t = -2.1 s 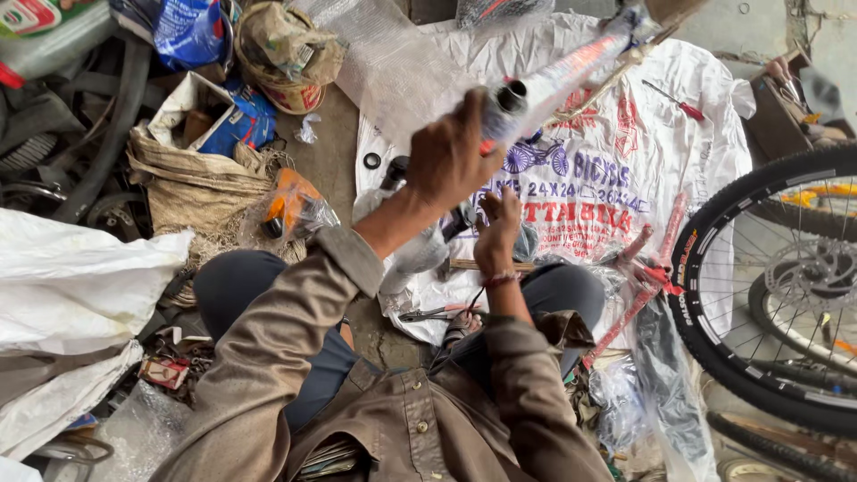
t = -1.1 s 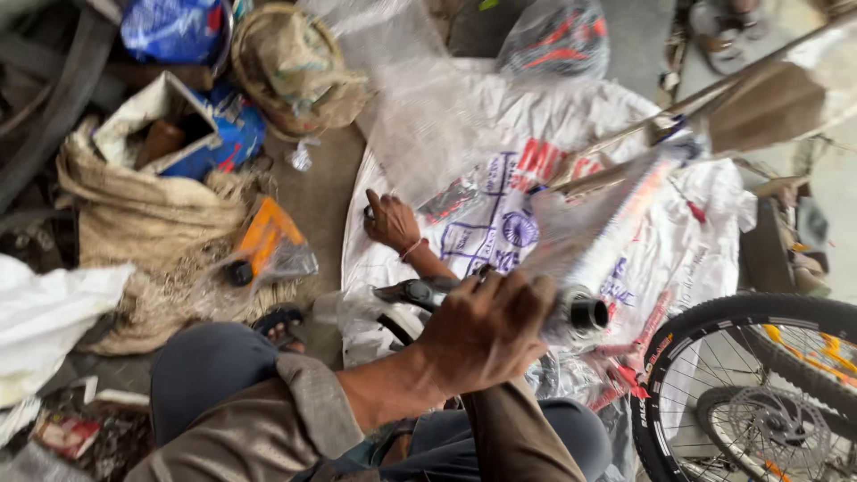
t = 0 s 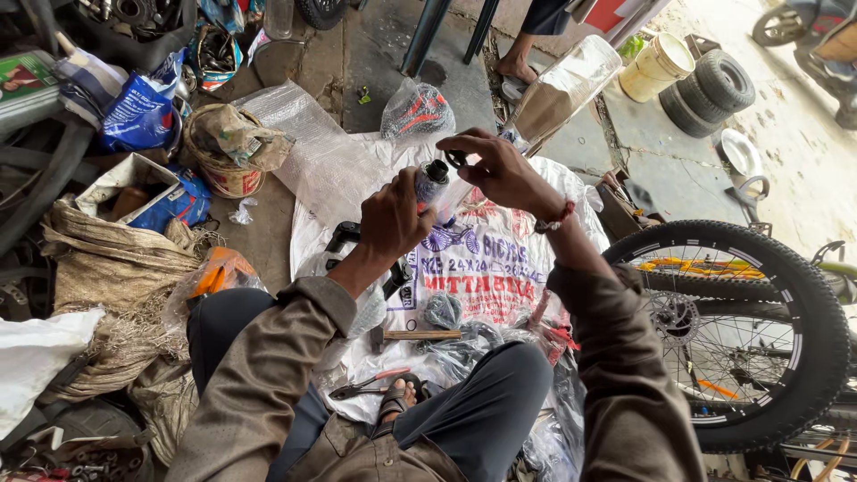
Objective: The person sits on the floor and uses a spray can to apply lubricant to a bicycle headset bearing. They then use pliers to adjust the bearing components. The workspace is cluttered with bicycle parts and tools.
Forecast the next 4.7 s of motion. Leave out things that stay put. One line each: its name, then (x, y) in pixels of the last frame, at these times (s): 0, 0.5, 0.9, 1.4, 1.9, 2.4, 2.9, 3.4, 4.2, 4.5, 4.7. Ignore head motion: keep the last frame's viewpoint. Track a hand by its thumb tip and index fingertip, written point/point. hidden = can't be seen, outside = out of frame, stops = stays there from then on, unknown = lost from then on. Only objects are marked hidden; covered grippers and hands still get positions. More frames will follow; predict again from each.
black headset bearing ring: (455, 158) (441, 166) (441, 168) (438, 164) (441, 165) (443, 166) (440, 162) (443, 163) (439, 162) stops
right hand: (461, 168)/(438, 145) (452, 173)/(423, 161) (450, 177)/(422, 167) (439, 176)/(421, 153) (458, 171)/(426, 161) (455, 174)/(424, 170) (432, 169)/(423, 152) (446, 183)/(422, 162) (440, 181)/(411, 158) (435, 175)/(411, 145) (438, 174)/(422, 145)

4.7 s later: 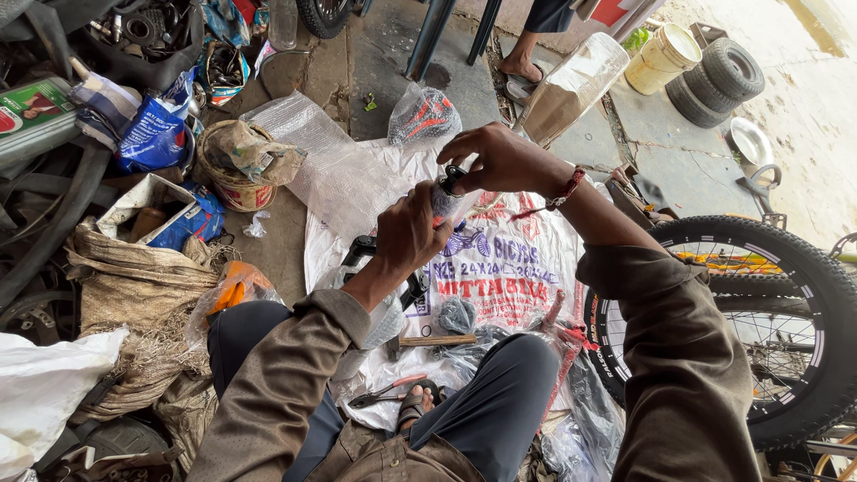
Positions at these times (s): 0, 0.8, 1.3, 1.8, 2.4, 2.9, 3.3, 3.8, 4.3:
right hand: (455, 191)/(438, 162) (457, 191)/(444, 160) (454, 180)/(450, 172) (458, 172)/(453, 162) (472, 197)/(449, 181) (471, 190)/(443, 171) (456, 188)/(455, 173) (472, 197)/(441, 179) (456, 184)/(447, 156)

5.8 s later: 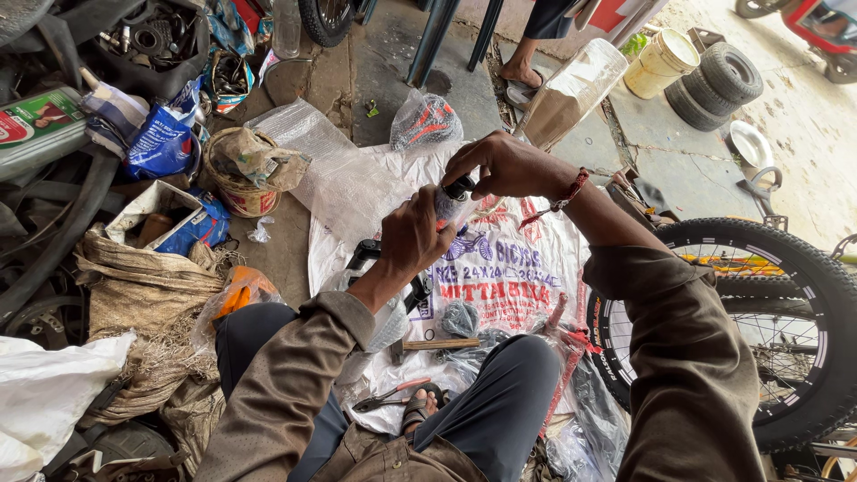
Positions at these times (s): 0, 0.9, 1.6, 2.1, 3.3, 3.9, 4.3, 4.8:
right hand: (469, 197)/(436, 182) (468, 200)/(442, 176) (464, 201)/(436, 181) (457, 196)/(448, 173) (467, 196)/(439, 175) (457, 193)/(446, 173) (469, 197)/(440, 178) (456, 191)/(452, 172)

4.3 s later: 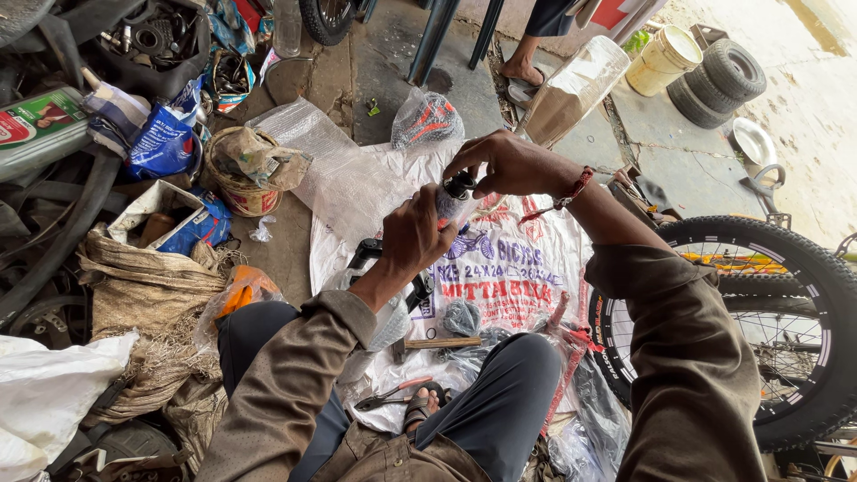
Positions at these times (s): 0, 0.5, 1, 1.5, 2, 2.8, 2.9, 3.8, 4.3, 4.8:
plastic-wrapped bicycle frame with fork: (469, 204) (467, 202) (469, 201) (468, 201) (468, 202) (467, 201) (467, 201) (469, 196) (485, 176) (508, 177)
black headset bearing ring: (462, 181) (461, 176) (461, 177) (459, 178) (463, 182) (460, 177) (459, 178) (460, 177) (514, 181) (469, 271)
right hand: (472, 196)/(442, 177) (459, 190)/(454, 171) (471, 189)/(438, 170) (464, 193)/(443, 168) (471, 193)/(441, 177) (468, 199)/(438, 167) (472, 195)/(439, 168) (474, 183)/(435, 171) (506, 188)/(513, 152) (474, 277)/(469, 247)

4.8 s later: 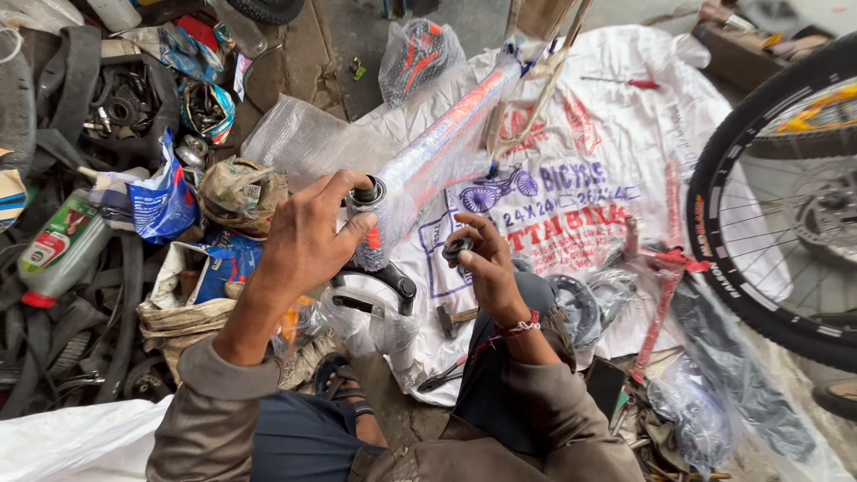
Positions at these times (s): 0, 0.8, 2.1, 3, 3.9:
plastic-wrapped bicycle frame with fork: (449, 134) (457, 133) (460, 120) (453, 124) (445, 137)
black headset bearing ring: (459, 249) (461, 253) (371, 179) (368, 182) hidden
left hand: (373, 217)/(364, 182) (364, 204)/(351, 169) (388, 213)/(354, 176) (388, 213)/(356, 178) (396, 224)/(359, 171)
right hand: (464, 256)/(457, 218) (465, 263)/(459, 224) (373, 182)/(364, 158) (370, 182)/(370, 176) (445, 194)/(440, 195)

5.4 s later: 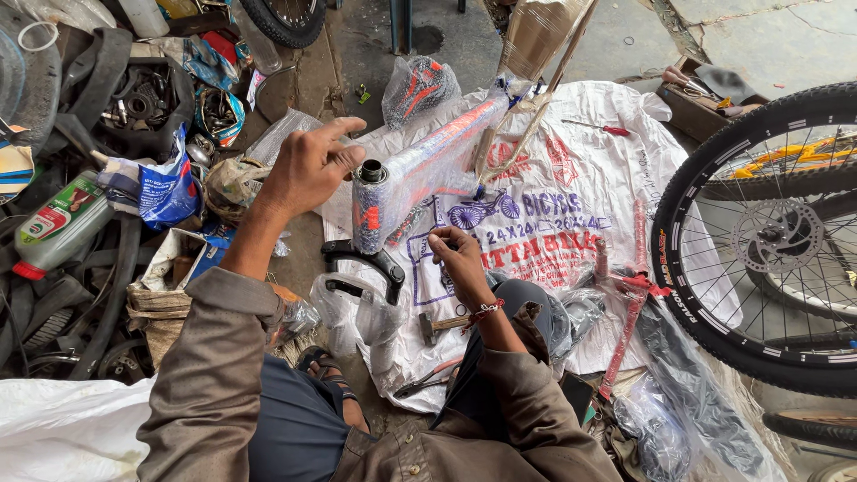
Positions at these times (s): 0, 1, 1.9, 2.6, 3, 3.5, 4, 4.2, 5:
plastic-wrapped bicycle frame with fork: (449, 141) (445, 138) (442, 137) (433, 145) (433, 142) (433, 138) (425, 151) (421, 175) (415, 180)
black headset bearing ring: hidden hidden (454, 242) (439, 256) (443, 260) (443, 296) (413, 136) (379, 154) (390, 156)
left hand: (368, 154)/(361, 122) (356, 145)/(369, 164) (365, 138)/(371, 135) (355, 167)/(357, 141) (346, 173)/(347, 143) (380, 200)/(345, 149) (400, 200)/(348, 143) (401, 199)/(348, 142) (405, 199)/(355, 142)
right hand: (430, 238)/(429, 237) (430, 239)/(428, 238) (447, 260)/(439, 235) (442, 255)/(442, 239) (460, 236)/(441, 242) (435, 317)/(431, 289) (417, 159)/(407, 123) (388, 166)/(352, 145) (398, 174)/(373, 150)

